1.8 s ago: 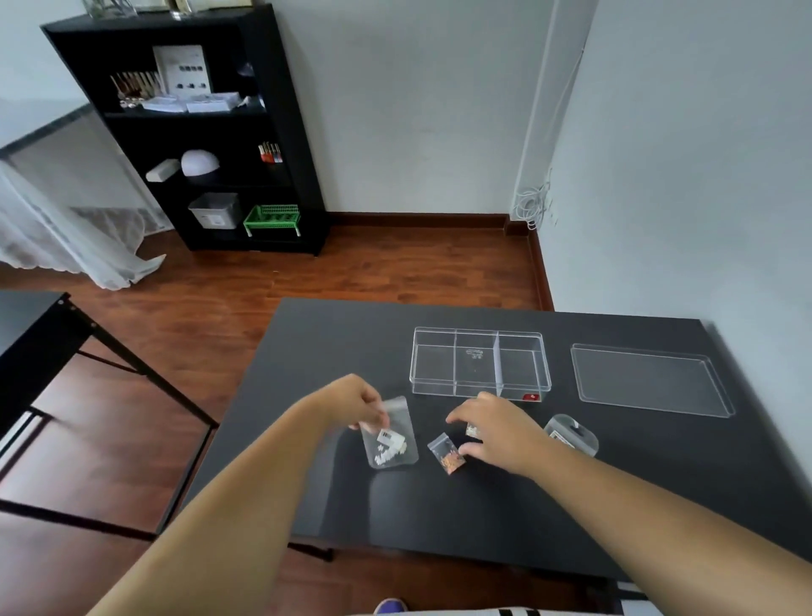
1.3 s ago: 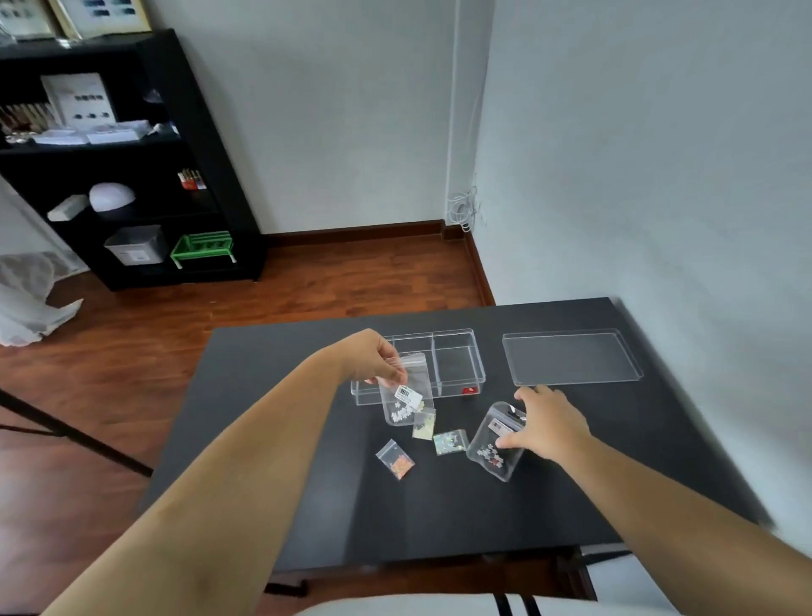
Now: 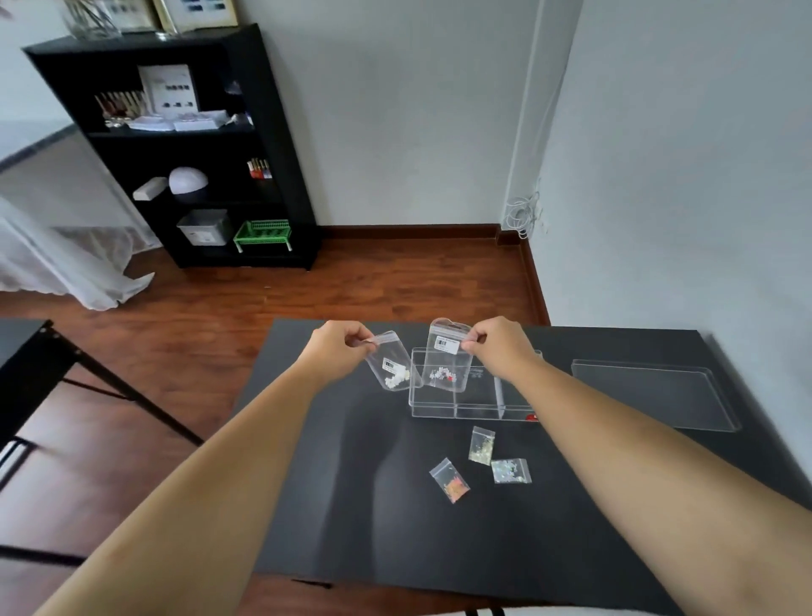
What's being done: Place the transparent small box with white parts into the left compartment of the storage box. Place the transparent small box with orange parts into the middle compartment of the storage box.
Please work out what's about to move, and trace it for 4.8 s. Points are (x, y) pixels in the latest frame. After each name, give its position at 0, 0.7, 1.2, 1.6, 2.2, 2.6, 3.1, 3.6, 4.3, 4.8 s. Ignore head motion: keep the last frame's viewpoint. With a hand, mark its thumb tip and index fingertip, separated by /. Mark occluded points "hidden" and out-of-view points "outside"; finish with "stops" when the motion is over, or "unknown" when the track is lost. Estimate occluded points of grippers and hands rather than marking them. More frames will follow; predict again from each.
clear pouch with white parts: (391, 361) (393, 332) (424, 351) (431, 380) (435, 383) (433, 385) (433, 384) (440, 378) stops
clear pouch with pink and white beads: (447, 357) (430, 382) (433, 385) hidden hidden hidden hidden hidden hidden hidden
small bag with orange parts: (449, 480) (449, 480) (449, 480) (449, 480) (449, 480) (449, 480) (449, 480) (449, 480) (454, 487) (444, 419)
small bag with pale yellow parts: (481, 446) (481, 446) (481, 446) (481, 446) (481, 446) (481, 446) (481, 446) (481, 446) (490, 410) (497, 382)
left hand: (373, 344)/(377, 349) (381, 314)/(382, 317) (417, 332)/(417, 332) (424, 361)/(424, 358) (430, 379)/(411, 344) (422, 370)/(416, 348) (429, 391)/(428, 369) (427, 419)/(423, 422) (453, 476)/(439, 471) (447, 419)/(439, 400)
right hand: (463, 344)/(466, 353) (442, 365)/(454, 368) (450, 365)/(454, 350) (462, 356)/(457, 357) (440, 371)/(444, 381) (441, 379)/(439, 383) (443, 395)/(444, 378) (482, 421)/(483, 428) (483, 449)/(486, 454) (497, 380)/(499, 381)

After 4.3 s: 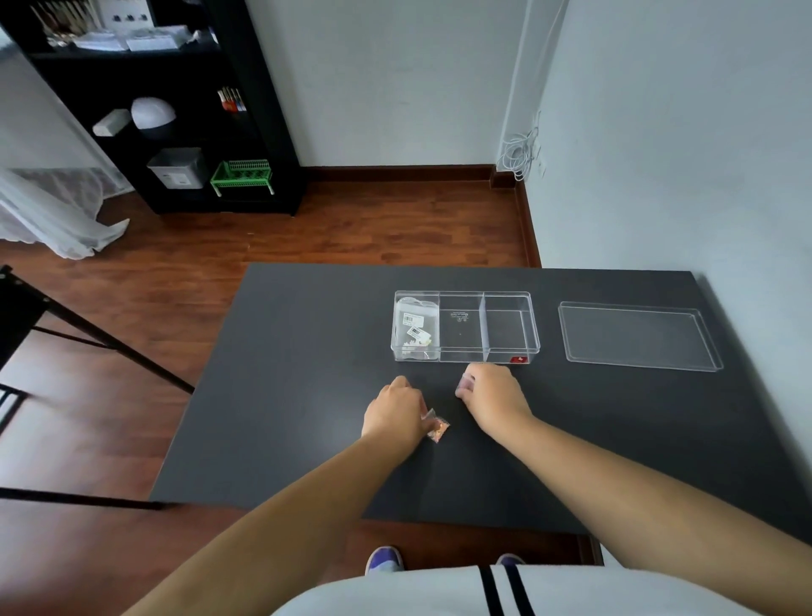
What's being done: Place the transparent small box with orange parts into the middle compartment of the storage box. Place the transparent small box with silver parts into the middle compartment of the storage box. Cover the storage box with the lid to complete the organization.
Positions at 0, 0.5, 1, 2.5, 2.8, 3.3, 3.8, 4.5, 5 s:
small bag with orange parts: (435, 427) (425, 361) (416, 325) (451, 335) stops
small bag with pale yellow parts: (472, 352) (480, 323) (466, 343) stops
small bag with silver parts: (490, 411) (490, 411) (490, 411) (490, 411) (489, 407) (496, 313) (459, 332) stops
left hand: (434, 416)/(420, 412) (427, 360)/(419, 341) (410, 315)/(411, 316) (423, 350)/(434, 348) (419, 351)/(433, 351) (417, 345)/(431, 346) (417, 342)/(429, 343) (517, 329)/(522, 303) (594, 360)/(589, 351)
right hand: (464, 390)/(468, 395) (480, 321)/(482, 322) (467, 329)/(460, 325) (491, 416)/(492, 382) (493, 407)/(492, 397) (500, 316)/(505, 321) (460, 326)/(460, 331) (581, 314)/(586, 310) (678, 369)/(676, 355)

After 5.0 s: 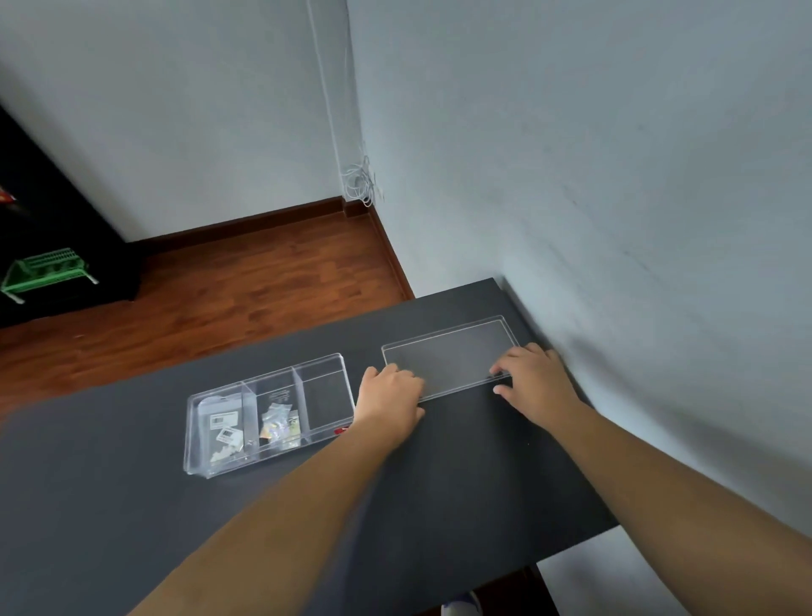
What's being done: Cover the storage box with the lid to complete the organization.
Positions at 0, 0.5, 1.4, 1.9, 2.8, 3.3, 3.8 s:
clear plastic lid: (453, 358) (452, 350) (254, 371) (268, 400) (274, 409) (266, 410) (265, 408)
left hand: (419, 401)/(415, 391) (407, 361)/(411, 365) (153, 389)/(147, 376) (187, 415)/(194, 403) (200, 418)/(201, 409) (243, 430)/(219, 389) (243, 425)/(213, 383)
right hand: (493, 382)/(490, 368) (493, 359)/(499, 357) (315, 335)/(323, 325) (330, 360)/(335, 359) (338, 377)/(347, 367) (286, 417)/(300, 363) (283, 404)/(297, 354)

